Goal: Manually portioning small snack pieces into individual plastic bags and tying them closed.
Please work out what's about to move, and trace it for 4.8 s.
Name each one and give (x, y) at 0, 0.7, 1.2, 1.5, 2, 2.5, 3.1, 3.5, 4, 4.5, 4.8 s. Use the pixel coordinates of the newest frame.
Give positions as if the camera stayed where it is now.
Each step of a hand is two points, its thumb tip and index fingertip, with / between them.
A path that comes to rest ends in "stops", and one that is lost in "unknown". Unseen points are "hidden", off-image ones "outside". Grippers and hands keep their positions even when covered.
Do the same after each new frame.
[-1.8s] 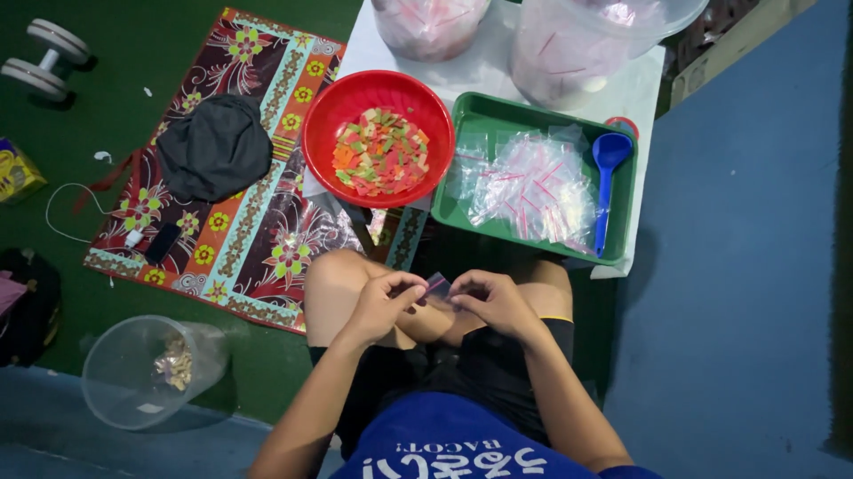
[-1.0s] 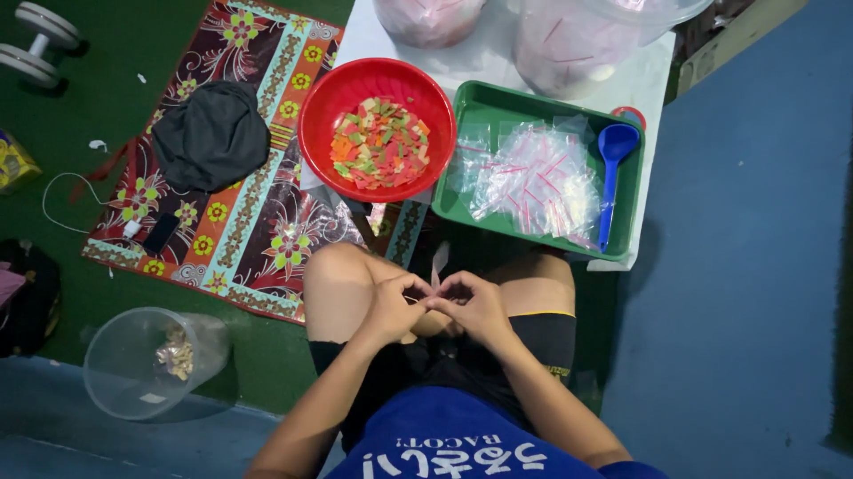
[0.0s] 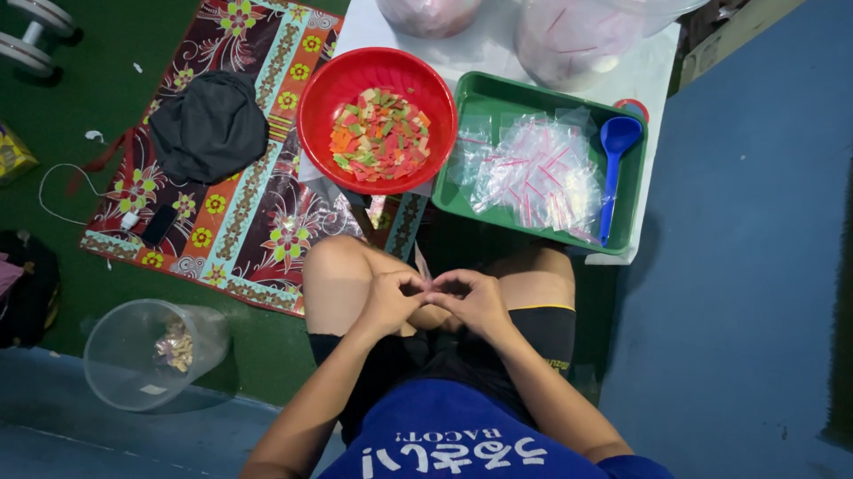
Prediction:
small clear zip bag: (424, 267) (434, 282) (438, 306) (417, 287) (365, 262) (330, 247) (352, 171) (372, 162) stops
left hand: (434, 299)/(430, 291) (428, 292)/(426, 286) (420, 318)/(423, 306) (413, 292)/(411, 286) (349, 276)/(345, 264) (315, 261)/(308, 250) (345, 178)/(335, 160) (366, 167)/(348, 149) stops
right hand: (429, 301)/(435, 286) (441, 291)/(442, 291) (448, 304)/(449, 300) (438, 306)/(432, 286) (409, 191)/(401, 173) (391, 168)/(387, 163) (399, 151)/(395, 150) (385, 148)/(378, 142) (384, 160)/(374, 151) (380, 154)/(374, 152) (387, 144)/(380, 135)

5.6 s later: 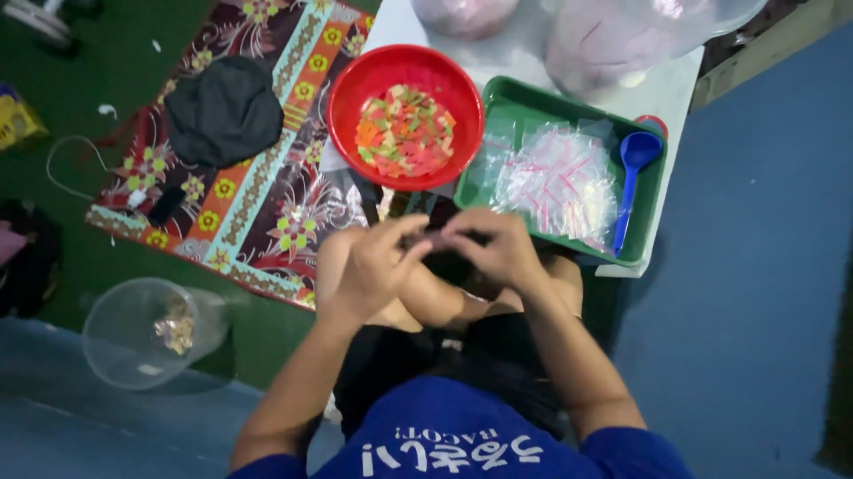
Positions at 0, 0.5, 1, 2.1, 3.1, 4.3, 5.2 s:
small clear zip bag: (433, 241) (441, 261) (443, 271) hidden hidden hidden hidden
small clear zip bag: hidden hidden hidden hidden (536, 173) (443, 261) (435, 268)
left hand: (428, 245)/(428, 226) (437, 267)/(436, 259) (437, 273)/(438, 272) (412, 273)/(405, 258) (416, 272)/(408, 259) (423, 274)/(413, 244) (432, 296)/(432, 290)
right hand: (445, 241)/(444, 235) (445, 268)/(444, 262) (448, 272)/(447, 272) unknown

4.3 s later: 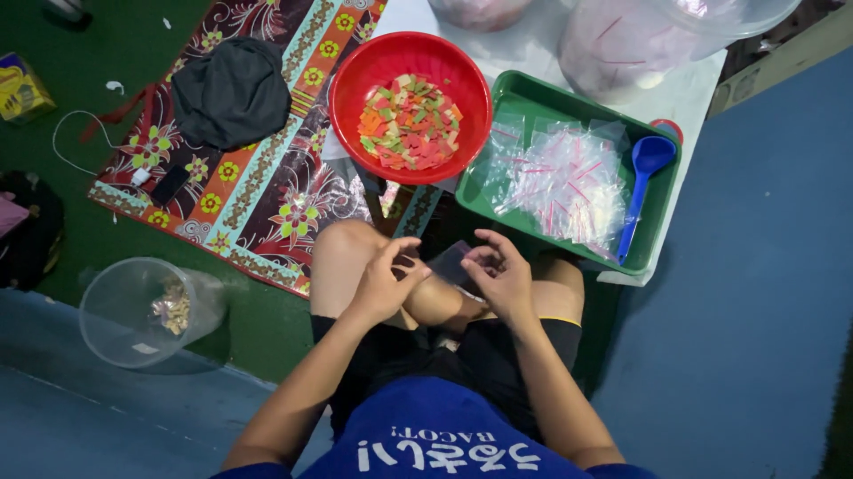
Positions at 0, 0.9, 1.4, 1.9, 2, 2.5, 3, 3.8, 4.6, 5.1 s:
small clear zip bag: (450, 263) (442, 270) (438, 277) (448, 281) (451, 292) (453, 295) (416, 224) (388, 151) (410, 140) (406, 140)
left hand: (430, 275)/(422, 245) (438, 298)/(439, 292) (433, 282)/(431, 282) (444, 302)/(438, 295) (440, 305)/(436, 298) (436, 298)/(442, 299) (406, 247)/(408, 243) (381, 168)/(378, 162) (389, 148)/(394, 136) (402, 146)/(390, 124)
right hand: (464, 265)/(477, 234) (436, 294)/(448, 282) (443, 286)/(445, 279) (454, 291)/(456, 284) (463, 291)/(461, 288) (465, 289)/(463, 289) (444, 183)/(439, 176) (440, 149)/(436, 136) (436, 127)/(430, 115) (425, 139)/(409, 121)

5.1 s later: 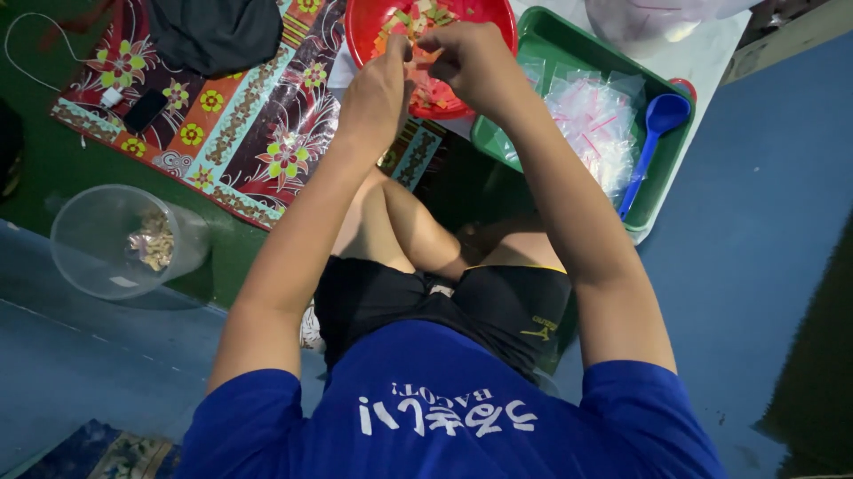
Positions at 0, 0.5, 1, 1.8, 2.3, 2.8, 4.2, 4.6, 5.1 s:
small clear zip bag: (420, 69) (431, 75) (446, 191) (448, 214) hidden hidden hidden hidden hidden
small clear zip bag: hidden hidden hidden hidden hidden hidden (572, 131) (458, 204) (452, 226)
left hand: (412, 77)/(402, 49) (414, 96)/(415, 72) (431, 192)/(444, 177) (443, 218)/(447, 215) (418, 217)/(416, 197) (415, 210)/(407, 200) (414, 211)/(403, 199) (448, 236)/(445, 199) (447, 233)/(447, 210)
right hand: (442, 69)/(427, 45) (436, 99)/(437, 61) (454, 193)/(456, 186) (453, 218)/(453, 219) (598, 151)/(592, 162) outside (551, 122)/(563, 123) (457, 212)/(465, 204) (458, 217)/(469, 199)

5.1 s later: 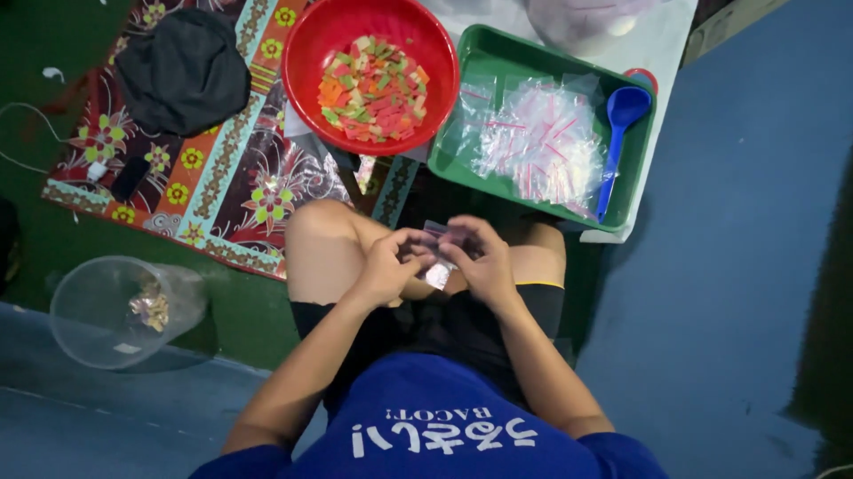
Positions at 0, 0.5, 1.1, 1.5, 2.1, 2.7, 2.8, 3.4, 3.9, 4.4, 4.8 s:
small clear zip bag: (436, 255) (432, 250) (448, 230) (446, 238) (431, 253) (426, 239) (413, 227) (336, 181) (327, 160) (338, 128) (352, 114)
left hand: (433, 262)/(431, 240) (427, 252)/(428, 254) (428, 261)/(426, 253) (432, 261)/(433, 259) (413, 254)/(413, 260) (417, 261)/(416, 245) (400, 242)/(405, 235) (325, 210)/(321, 197) (316, 185)/(312, 174) (331, 147)/(329, 140) (344, 131)/(344, 127)
right hand: (438, 247)/(445, 228) (440, 251)/(437, 245) (423, 259)/(437, 247) (432, 252)/(434, 247) (427, 260)/(431, 255) (435, 243)/(436, 235) (426, 224)/(426, 219) (402, 128)/(396, 106) (409, 120)/(402, 113) (410, 108)/(402, 98) (411, 94)/(406, 89)

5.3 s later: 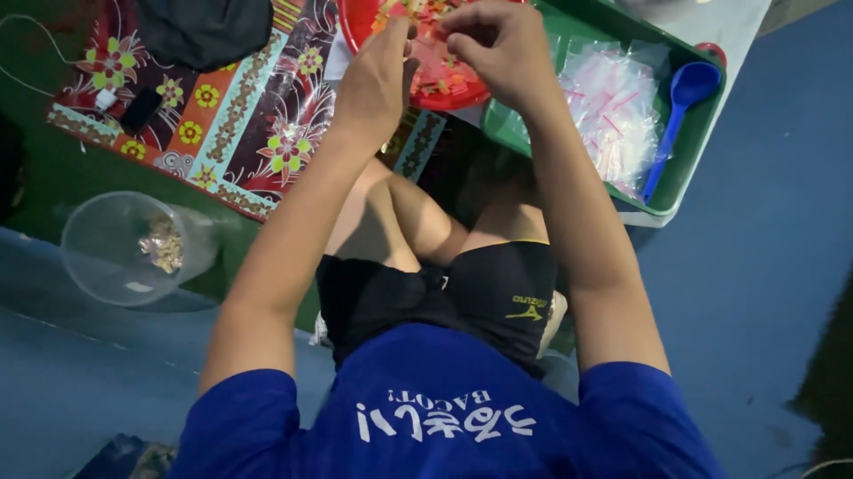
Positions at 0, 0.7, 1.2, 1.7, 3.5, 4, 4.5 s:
small clear zip bag: (428, 53) (448, 61) (471, 181) (461, 200) hidden hidden hidden
small clear zip bag: hidden hidden hidden hidden hidden (554, 119) (619, 115)
left hand: (413, 61)/(407, 31) (417, 91)/(427, 64) (465, 183)/(476, 154) (456, 204)/(457, 201) unknown
right hand: (455, 44)/(445, 28) (453, 85)/(465, 37) (483, 184)/(484, 181) (467, 202)/(471, 203) (533, 123)/(567, 83) (541, 124)/(557, 105) (604, 99)/(607, 90)

